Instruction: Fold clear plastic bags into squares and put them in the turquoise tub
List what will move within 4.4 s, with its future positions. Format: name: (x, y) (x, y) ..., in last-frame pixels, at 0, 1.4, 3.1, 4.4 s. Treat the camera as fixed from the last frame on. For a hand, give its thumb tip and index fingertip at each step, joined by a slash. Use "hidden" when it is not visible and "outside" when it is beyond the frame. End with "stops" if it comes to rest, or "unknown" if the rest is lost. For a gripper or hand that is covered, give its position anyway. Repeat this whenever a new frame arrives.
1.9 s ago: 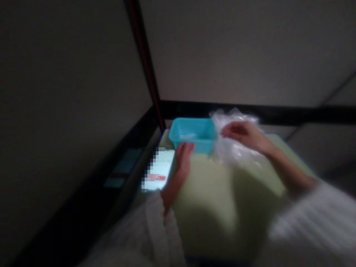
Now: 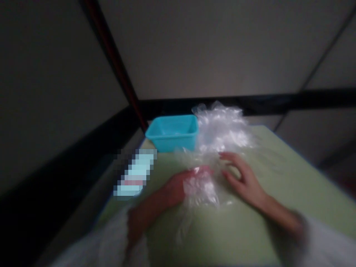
clear plastic bag: (201, 185) (199, 180) (215, 206) (218, 215)
left hand: (199, 171)/(205, 169) (177, 163)/(172, 153) (228, 254)/(237, 243) (199, 179)/(196, 167)
right hand: (225, 174)/(220, 165) (224, 178)/(216, 175) (224, 183)/(214, 185) (206, 225)/(192, 216)

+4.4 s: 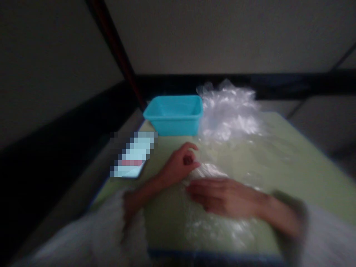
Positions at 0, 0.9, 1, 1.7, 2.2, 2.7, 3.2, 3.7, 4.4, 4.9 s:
clear plastic bag: (218, 202) (221, 200) (222, 201) (225, 195) (223, 191) (223, 192) (220, 203) (219, 204) (216, 203) (219, 202)
left hand: (200, 165)/(197, 153) (192, 164)/(201, 155) (192, 166)/(201, 154) (194, 163)/(202, 152) (192, 161)/(199, 150) (191, 159)/(199, 145) (195, 169)/(202, 156) (193, 168)/(202, 156) (191, 167)/(201, 155) (218, 198)/(230, 177)
right hand: (205, 210)/(191, 201) (208, 206)/(192, 182) (205, 209)/(190, 176) outside/(184, 242) outside/(183, 218) (216, 251)/(191, 199) (209, 220)/(192, 178) (211, 212)/(197, 173) (223, 221)/(201, 193) (230, 168)/(215, 160)

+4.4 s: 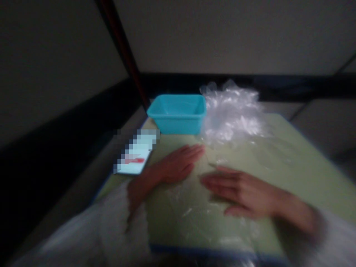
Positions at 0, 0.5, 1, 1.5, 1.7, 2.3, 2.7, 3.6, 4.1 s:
clear plastic bag: (217, 202) (220, 201) (219, 201) (218, 201) (217, 199) (217, 198) (223, 194) (224, 199) (225, 199)
left hand: (192, 166)/(203, 154) (218, 198)/(231, 177) (224, 221)/(238, 192) (229, 230)/(246, 203) (240, 229)/(253, 201) outside/(267, 248) outside/(261, 235) unknown
right hand: (224, 220)/(202, 192) (231, 168)/(217, 160) (230, 164)/(216, 156) (225, 169)/(212, 156) (222, 168)/(211, 154) (220, 169)/(209, 154) (226, 170)/(216, 152) (220, 173)/(208, 157) (222, 170)/(211, 153)

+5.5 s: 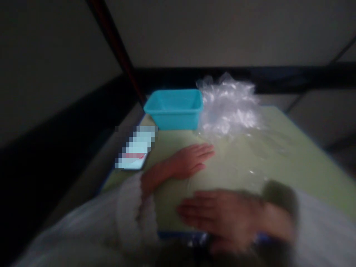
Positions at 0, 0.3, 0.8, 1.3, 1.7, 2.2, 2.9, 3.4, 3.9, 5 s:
clear plastic bag: (224, 185) (224, 186) (222, 191) (221, 192) (220, 189) (224, 193) (231, 194) (230, 192) (229, 193) (224, 190)
left hand: (204, 166)/(214, 154) (204, 167)/(215, 154) (204, 164)/(212, 148) (196, 153)/(201, 147) (200, 159)/(206, 151) (215, 184)/(218, 179) (221, 207)/(228, 199) (216, 188)/(223, 181) (216, 195)/(225, 181) (203, 168)/(210, 151)
right hand: (210, 261)/(182, 221) outside/(179, 248) (230, 193)/(207, 183) (232, 192)/(214, 189) (227, 223)/(200, 209) (229, 164)/(216, 158) (237, 155)/(224, 149) (235, 146)/(229, 143) (233, 143)/(232, 141) (231, 165)/(224, 154)

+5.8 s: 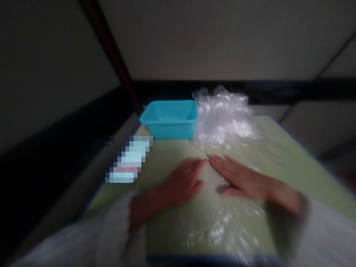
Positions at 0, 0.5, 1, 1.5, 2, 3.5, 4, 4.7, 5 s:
clear plastic bag: (220, 206) (216, 203) (217, 202) (215, 201) (217, 189) (213, 185) (213, 185) (214, 183) (214, 182)
left hand: (201, 183)/(208, 163) (201, 180)/(205, 160) (204, 189)/(209, 166) (201, 176)/(202, 180) (207, 222)/(214, 203) (195, 223)/(205, 198) (185, 215)/(198, 203) (214, 217)/(219, 205) (216, 262)/(231, 205)
right hand: (223, 197)/(211, 162) (219, 189)/(211, 158) (225, 200)/(210, 164) (250, 259)/(254, 258) (241, 206)/(238, 214) (220, 183)/(212, 169) (226, 179)/(215, 165) (227, 181)/(216, 178) (228, 177)/(218, 174)

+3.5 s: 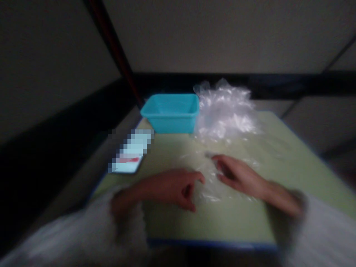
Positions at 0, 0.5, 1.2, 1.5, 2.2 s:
left hand: (194, 212)/(204, 190) (184, 205)/(197, 194) (212, 207)/(217, 197) (212, 247)/(229, 197) (209, 241)/(228, 190)
right hand: (219, 176)/(212, 163) (225, 172)/(215, 159) (226, 174)/(216, 171) (227, 170)/(218, 167) (241, 161)/(226, 152)

